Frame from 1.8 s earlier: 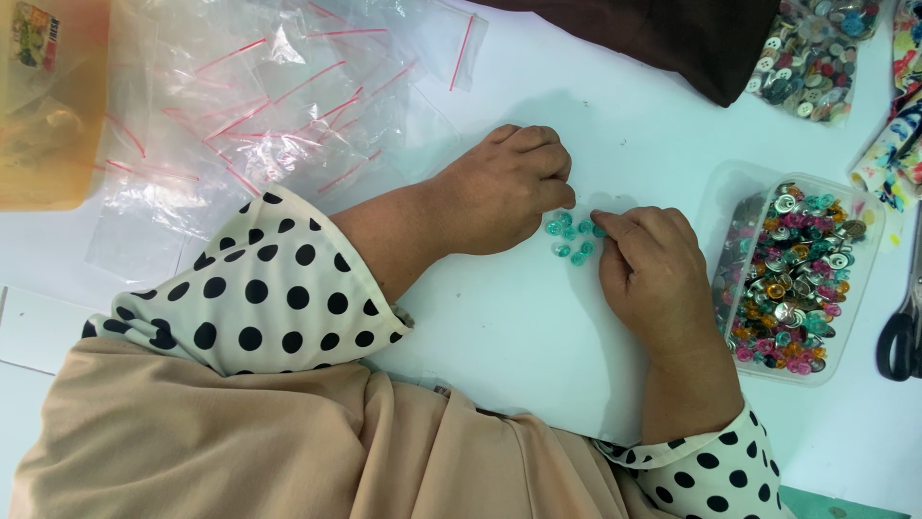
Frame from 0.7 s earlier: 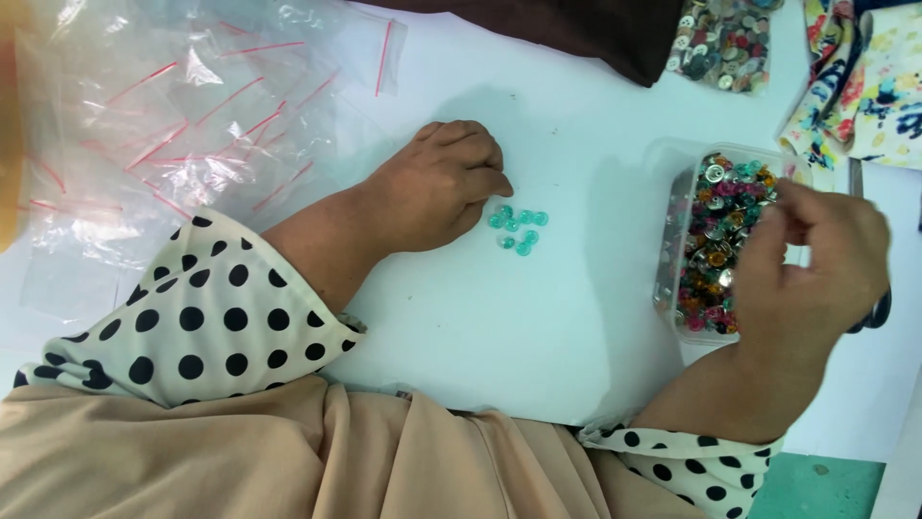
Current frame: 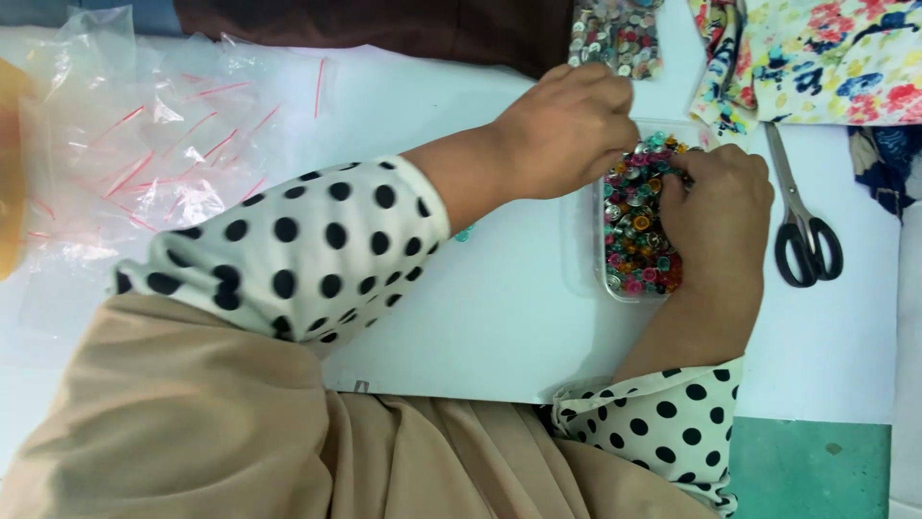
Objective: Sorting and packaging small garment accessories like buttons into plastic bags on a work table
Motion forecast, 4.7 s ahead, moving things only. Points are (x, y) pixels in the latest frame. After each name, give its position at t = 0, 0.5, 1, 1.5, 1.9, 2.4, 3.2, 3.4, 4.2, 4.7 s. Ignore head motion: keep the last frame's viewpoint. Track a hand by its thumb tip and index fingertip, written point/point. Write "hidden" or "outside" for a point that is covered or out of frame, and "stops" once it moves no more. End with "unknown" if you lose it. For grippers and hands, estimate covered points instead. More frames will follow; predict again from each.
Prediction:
left hand: (612, 154)/(612, 152) (642, 127)/(651, 135) (424, 212)/(422, 199) (411, 239)/(417, 222) (402, 241)/(413, 219) (397, 241)/(408, 215) (387, 231)/(417, 203) (388, 232)/(421, 202) (397, 228)/(428, 205) (368, 192)/(393, 155)
right hand: (675, 180)/(677, 158) (680, 177)/(677, 168) (503, 208)/(506, 194) (465, 210)/(461, 204) (462, 224)/(457, 221) (470, 208)/(451, 195) (484, 211)/(454, 200) (481, 210)/(449, 198) (479, 201)/(447, 197) (496, 205)/(461, 191)

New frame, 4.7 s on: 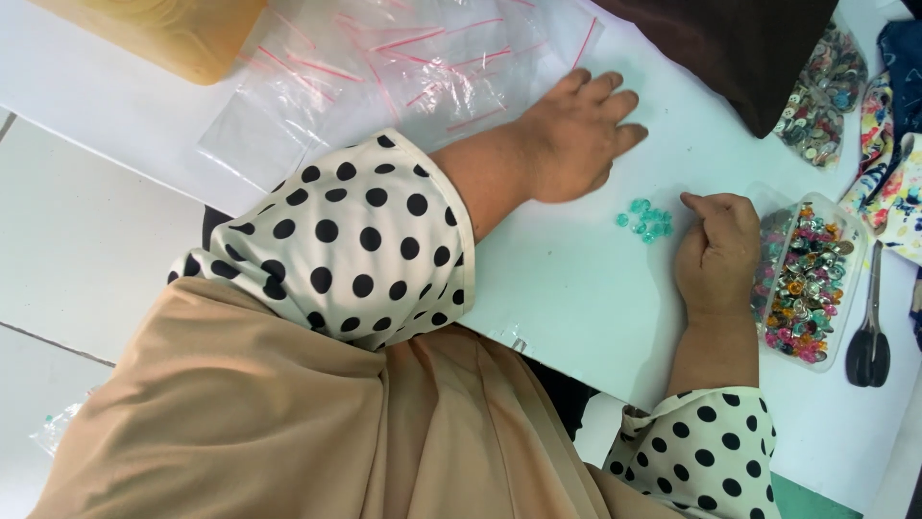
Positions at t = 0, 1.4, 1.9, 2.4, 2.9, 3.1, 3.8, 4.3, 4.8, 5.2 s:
small clear zip bag with red seal: (566, 36) hidden hidden (614, 53) (687, 126) (692, 163) (693, 178) stops
right hand: (711, 218)/(685, 193) (708, 226)/(693, 208) (706, 227)/(689, 211) (741, 178)/(728, 160) (729, 185)/(760, 148) (703, 183)/(729, 144) (698, 182)/(699, 184) (687, 188)/(688, 199) (674, 190)/(673, 193) (685, 184)/(688, 194)

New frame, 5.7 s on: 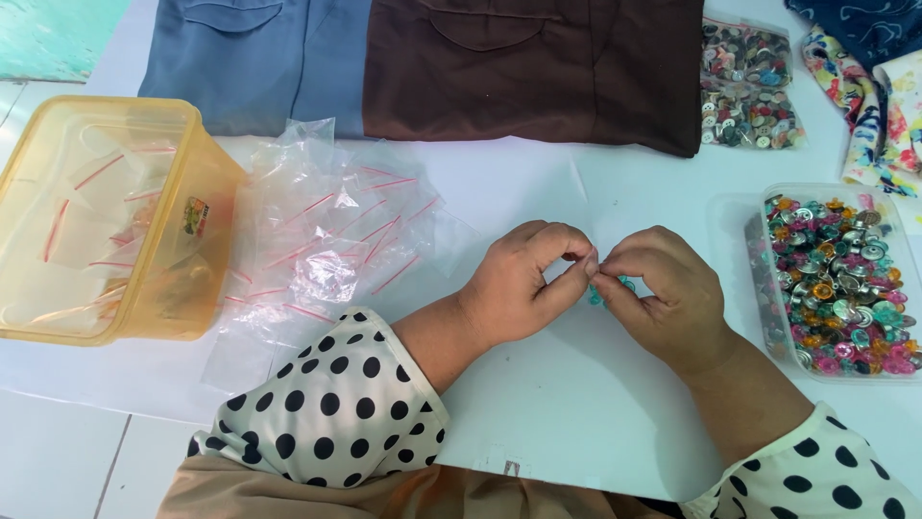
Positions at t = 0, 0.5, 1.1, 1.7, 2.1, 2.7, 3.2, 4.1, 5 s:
small clear zip bag with red seal: (595, 259) (601, 262) (618, 262) (583, 256) (559, 224) (566, 234) (585, 261) (558, 229) (530, 182)
left hand: (587, 259)/(587, 260) (578, 270)/(581, 271) (614, 300)/(619, 252) (601, 274)/(597, 218) (584, 245)/(571, 191) (587, 258)/(578, 201) (605, 289)/(599, 226) (582, 263)/(580, 201) (562, 220)/(556, 166)
right hand: (592, 267)/(602, 270) (617, 246)/(624, 254) (623, 257)/(622, 266) (637, 244)/(628, 235) (628, 290)/(604, 262) (637, 254)/(624, 241) (636, 251)/(644, 231) (617, 299)/(624, 296) (622, 261)/(616, 243)

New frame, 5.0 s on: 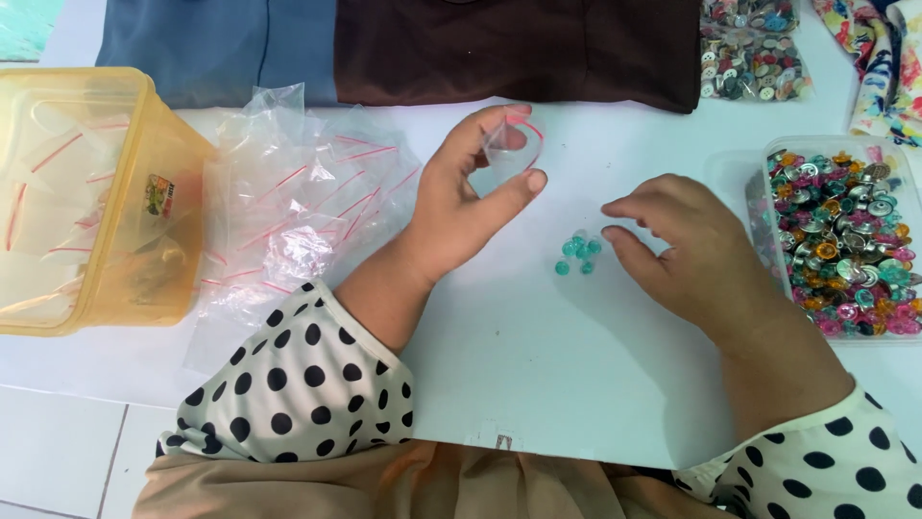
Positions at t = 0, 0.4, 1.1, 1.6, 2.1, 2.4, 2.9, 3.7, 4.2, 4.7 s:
small clear zip bag with red seal: (510, 148) (540, 184) (575, 237) (511, 147) (515, 151) (521, 161) (531, 175) (501, 142) (519, 166) (508, 147)
bunch of teal buttons: (579, 254) (579, 254) (579, 254) (579, 254) (579, 254) (579, 254) (579, 254) (547, 264) (534, 258) (534, 258)
left hand: (547, 188)/(539, 130) (563, 215)/(558, 151) (595, 274)/(599, 205) (533, 174)/(527, 120) (534, 172)/(524, 123) (545, 185)/(529, 128) (557, 201)/(538, 140) (523, 160)/(508, 106) (545, 191)/(527, 131) (538, 174)/(514, 116)
right hand: (613, 232)/(607, 212) (597, 257)/(575, 244) (640, 233)/(635, 229) (687, 179)/(670, 167) (610, 271)/(592, 263) (682, 198)/(680, 189) (652, 188)/(641, 185) (573, 275)/(572, 254) (604, 195)/(609, 184) (597, 199)/(596, 191)

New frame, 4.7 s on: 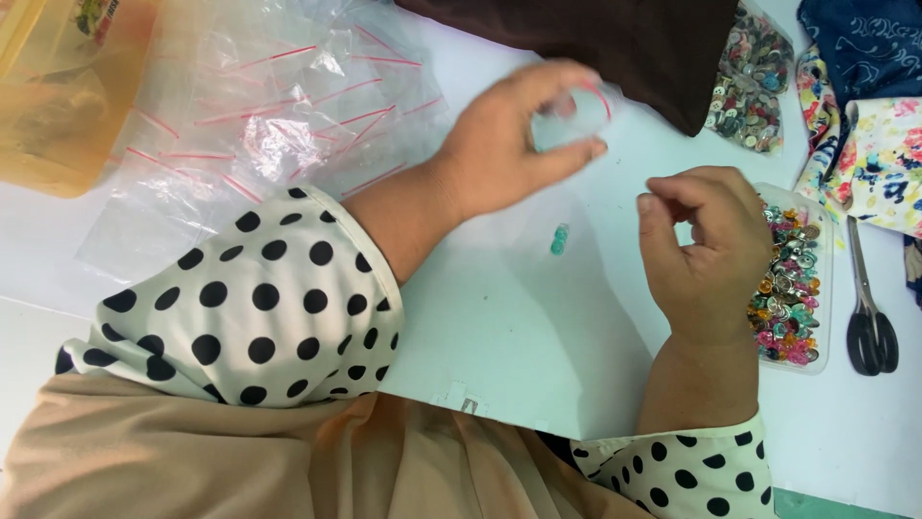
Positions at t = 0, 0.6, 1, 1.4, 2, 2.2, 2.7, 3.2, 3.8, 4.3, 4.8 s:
small clear zip bag with red seal: (573, 115) (571, 127) (588, 187) (591, 187) (609, 202) (617, 207) (642, 192) (623, 201) (632, 167) (624, 171) (616, 185)
bunch of teal buttons: (559, 239) (563, 250) (675, 204) (626, 222) (577, 240) (588, 234) (610, 228) (590, 233) (607, 199) (590, 210) (583, 215)
left hand: (594, 153)/(593, 84) (589, 160)/(594, 96) (604, 225)/(612, 162) (608, 225)/(612, 162) (604, 216)/(608, 177) (608, 200)/(608, 200) (591, 128)/(603, 143) (583, 248)/(592, 230) (595, 206)/(589, 190) (601, 185)/(594, 187) (581, 177)/(589, 185)
right hand: (641, 196)/(644, 188) (568, 255)/(556, 248) (676, 203)/(686, 198) (640, 207)/(658, 179) (638, 196)/(653, 171) (639, 199)/(654, 179) (690, 179)/(685, 177) (652, 189)/(650, 182) (602, 207)/(631, 170) (612, 200)/(629, 173) (619, 189)/(633, 182)

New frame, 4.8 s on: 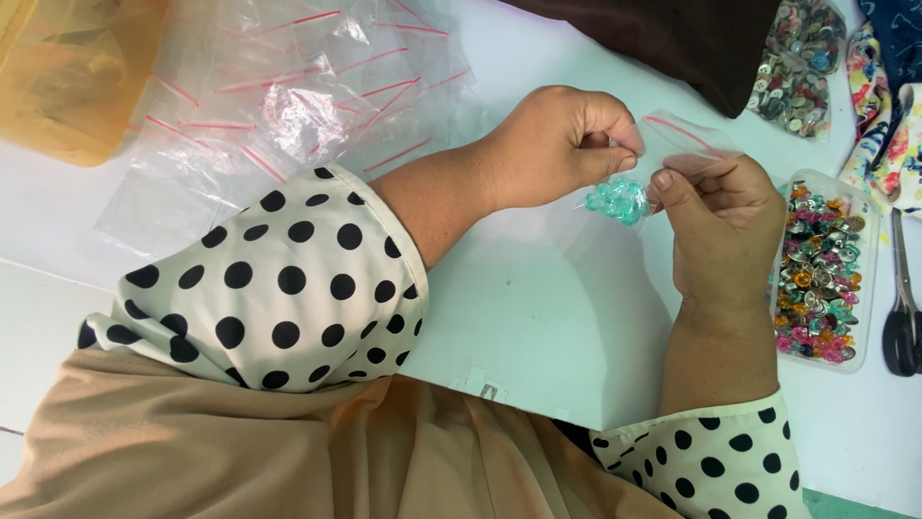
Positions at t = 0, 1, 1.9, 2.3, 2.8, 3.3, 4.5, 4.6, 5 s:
small clear zip bag with red seal: (655, 167) (628, 171) (271, 184) outside outside outside hidden hidden hidden
bunch of teal buttons: (618, 199) (594, 198) (269, 203) outside outside outside hidden hidden hidden
left hand: (620, 157)/(629, 166) (623, 145)/(615, 163) (7, 222)/(102, 174) outside outside (410, 489)/(445, 469) (788, 312)/(768, 291) (783, 300)/(767, 281) (770, 292)/(762, 276)
right hand: (659, 172)/(675, 165) (682, 165)/(684, 165) (316, 162)/(300, 156) (30, 123)/outside (359, 504)/(312, 429) outside (837, 276)/(808, 262) (834, 275)/(801, 256) (862, 291)/(825, 272)

